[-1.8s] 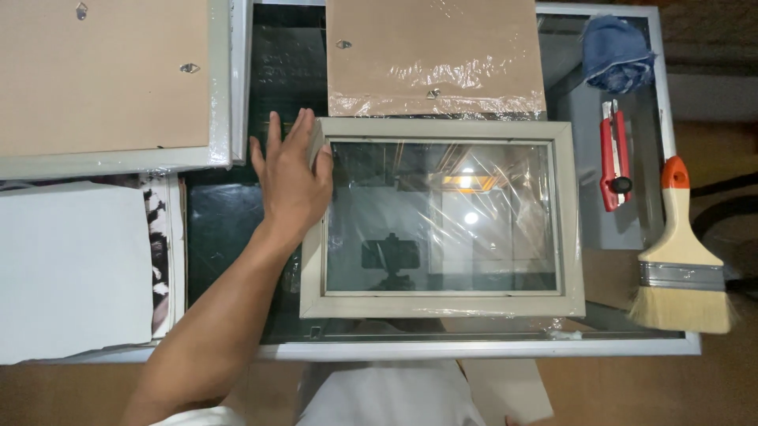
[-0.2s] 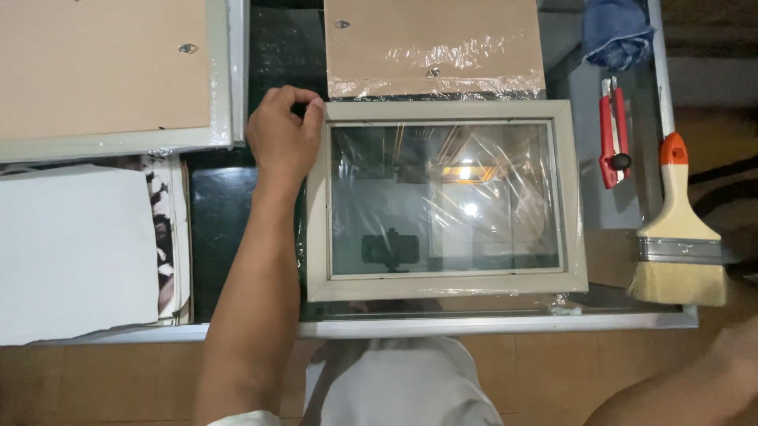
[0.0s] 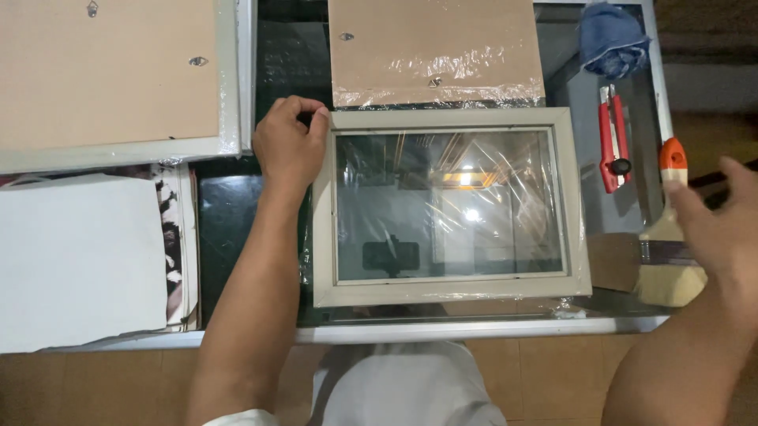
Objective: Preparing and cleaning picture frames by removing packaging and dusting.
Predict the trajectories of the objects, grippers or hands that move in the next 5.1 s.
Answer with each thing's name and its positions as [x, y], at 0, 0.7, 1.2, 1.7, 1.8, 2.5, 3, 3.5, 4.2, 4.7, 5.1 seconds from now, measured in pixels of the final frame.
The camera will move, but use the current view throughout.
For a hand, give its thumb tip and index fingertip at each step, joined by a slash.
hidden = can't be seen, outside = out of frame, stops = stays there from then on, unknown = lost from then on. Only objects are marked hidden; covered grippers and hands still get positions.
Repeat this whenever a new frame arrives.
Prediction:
wide paintbrush with orange-tipped handle: [673, 231] [544, 192] [392, 146] [596, 84] [459, 135] [469, 142] [674, 166] [523, 226] [489, 245] [456, 192] [425, 156]
left hand: [320, 112]/[320, 114] [322, 112]/[320, 111] [320, 107]/[317, 111] [323, 108]/[320, 112] [322, 109]/[320, 113] [320, 109]/[318, 113] [322, 109]/[320, 113] [321, 111]/[319, 113] [318, 109]/[316, 113] [320, 109]/[315, 104] [314, 107]/[313, 99]

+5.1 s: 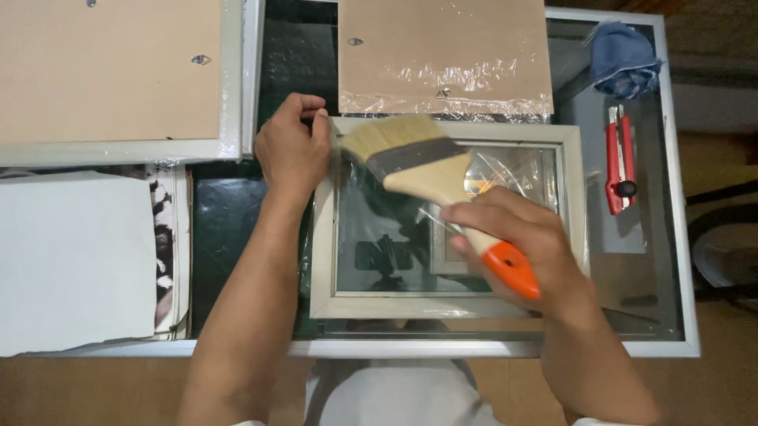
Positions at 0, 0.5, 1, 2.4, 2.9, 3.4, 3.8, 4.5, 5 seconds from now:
wide paintbrush with orange-tipped handle: [434, 182] [441, 246] [451, 361] [694, 180] [466, 252] [647, 250] [669, 127] [502, 208] [484, 172]
right hand: [455, 245]/[446, 220] [485, 284]/[476, 268] [509, 374]/[494, 363] [732, 164]/[717, 162] [518, 245]/[505, 235] [733, 216]/[716, 218] [757, 146]/[731, 139] [563, 160]/[556, 167] [539, 159]/[531, 156]

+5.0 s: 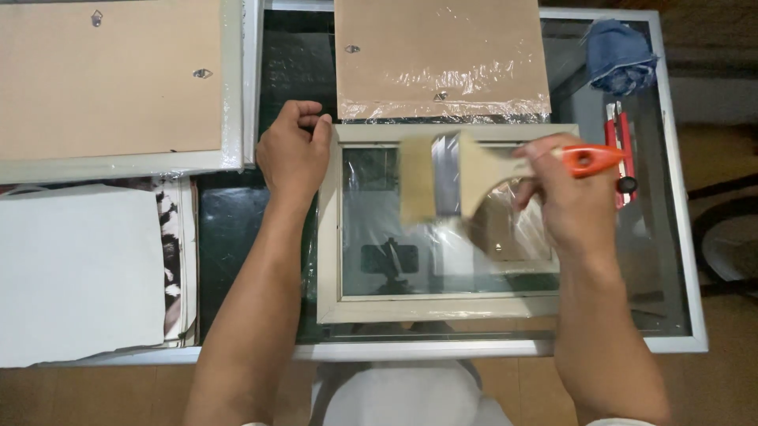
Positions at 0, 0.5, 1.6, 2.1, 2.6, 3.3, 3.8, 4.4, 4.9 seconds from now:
wide paintbrush with orange-tipped handle: [480, 172] [467, 162] [458, 213] [423, 280] [479, 238] [491, 248] [542, 269] [493, 194] [557, 156]
left hand: [323, 124]/[317, 113] [322, 124]/[318, 114] [319, 121]/[314, 116] [320, 124]/[317, 116] [320, 122]/[315, 115] [321, 123]/[316, 117] [320, 123]/[316, 119] [362, 143]/[334, 132] [363, 137]/[333, 132]
right hand: [533, 157]/[524, 155] [510, 156]/[503, 153] [519, 192]/[507, 190] [484, 239]/[462, 235] [563, 208]/[542, 206] [537, 289]/[532, 284] [584, 303]/[583, 309] [525, 238]/[523, 227] [555, 186]/[561, 171]

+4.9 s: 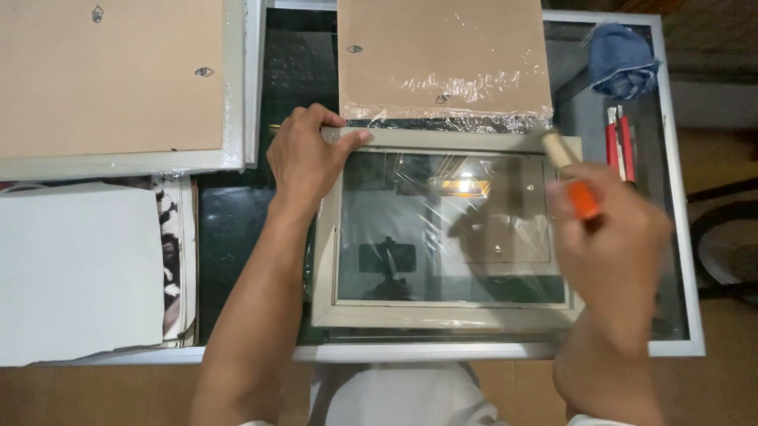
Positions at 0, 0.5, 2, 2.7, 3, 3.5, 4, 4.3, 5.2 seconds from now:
wide paintbrush with orange-tipped handle: [561, 160] [593, 143] [395, 269] [442, 282] [425, 286] [451, 303] [461, 278] [521, 179] [555, 346]
left hand: [365, 137]/[335, 132] [365, 135]/[336, 131] [335, 124]/[331, 122] [341, 123]/[325, 110] [339, 125]/[324, 114] stops
right hand: [559, 190]/[564, 175] [590, 174]/[592, 165] [459, 300]/[443, 281] [515, 297]/[494, 280] [474, 319]/[460, 305] [510, 328]/[493, 317] [511, 312]/[498, 303] [574, 231]/[577, 199] [624, 352]/[604, 351]

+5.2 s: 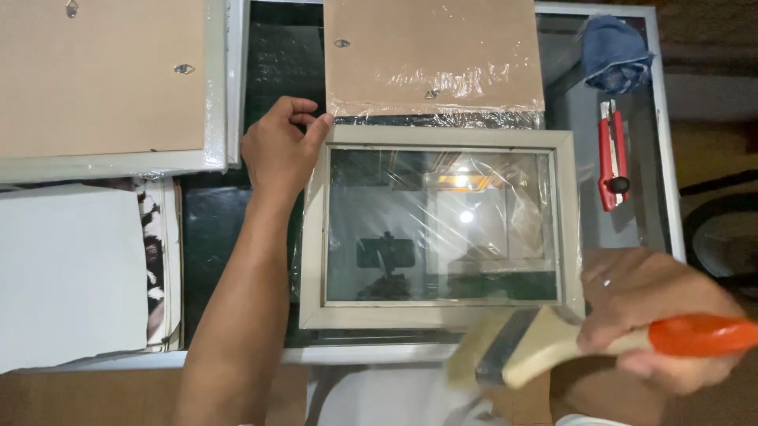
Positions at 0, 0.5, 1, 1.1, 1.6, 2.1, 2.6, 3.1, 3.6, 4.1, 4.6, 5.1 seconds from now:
wide paintbrush with orange-tipped handle: [547, 343] [554, 233] [562, 324] [475, 300] [488, 247] [473, 234] [483, 161] [619, 148] [579, 159] [346, 156] [608, 157] [494, 192]
left hand: [325, 124]/[312, 113] [351, 145]/[322, 113] [351, 145]/[321, 120] [352, 146]/[322, 119] [352, 151]/[322, 121] [356, 150]/[325, 121] [323, 122]/[320, 120] [325, 130]/[317, 117] [326, 127]/[318, 117] [299, 131]/[309, 109] [322, 121]/[313, 112] [325, 123]/[315, 115]
right hand: [616, 350]/[595, 348] [591, 286]/[592, 253] [650, 297]/[599, 292] [539, 260]/[515, 255] [580, 238]/[557, 227] [559, 227]/[530, 220] [536, 203]/[530, 185] [669, 160]/[672, 163] [643, 163]/[645, 157] [379, 119]/[380, 134] [621, 123]/[630, 125] [544, 160]/[537, 166]

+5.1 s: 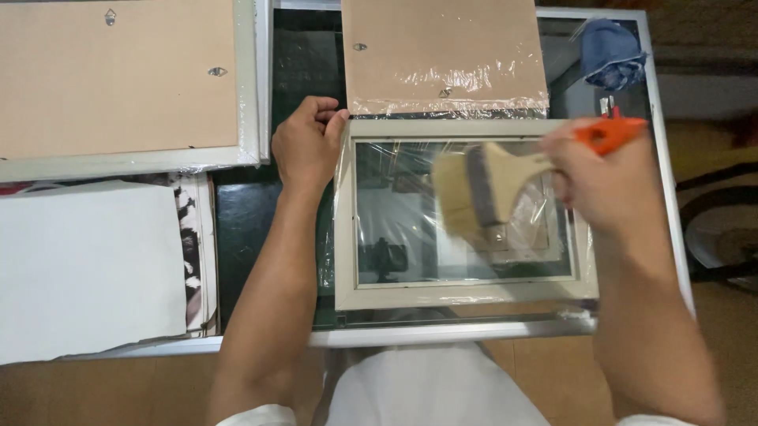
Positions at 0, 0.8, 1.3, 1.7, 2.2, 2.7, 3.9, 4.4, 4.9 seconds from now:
wide paintbrush with orange-tipped handle: [509, 178] [548, 229] [424, 255] [428, 218] [358, 133] [418, 106] [521, 223] [546, 205] [557, 209]
left hand: [343, 118]/[334, 109] [340, 116]/[333, 110] [346, 111]/[335, 104] [433, 236]/[437, 212] [370, 138]/[367, 122] [421, 126]/[428, 117] [535, 207]/[540, 199] [565, 196]/[554, 181] [569, 199]/[566, 193]
right hand: [557, 145]/[551, 151] [599, 202]/[589, 206] [445, 276]/[447, 275] [490, 193]/[476, 134] [542, 126]/[538, 113] [542, 123]/[536, 114] [555, 128]/[545, 114] [600, 105]/[555, 113] [634, 108]/[564, 98]

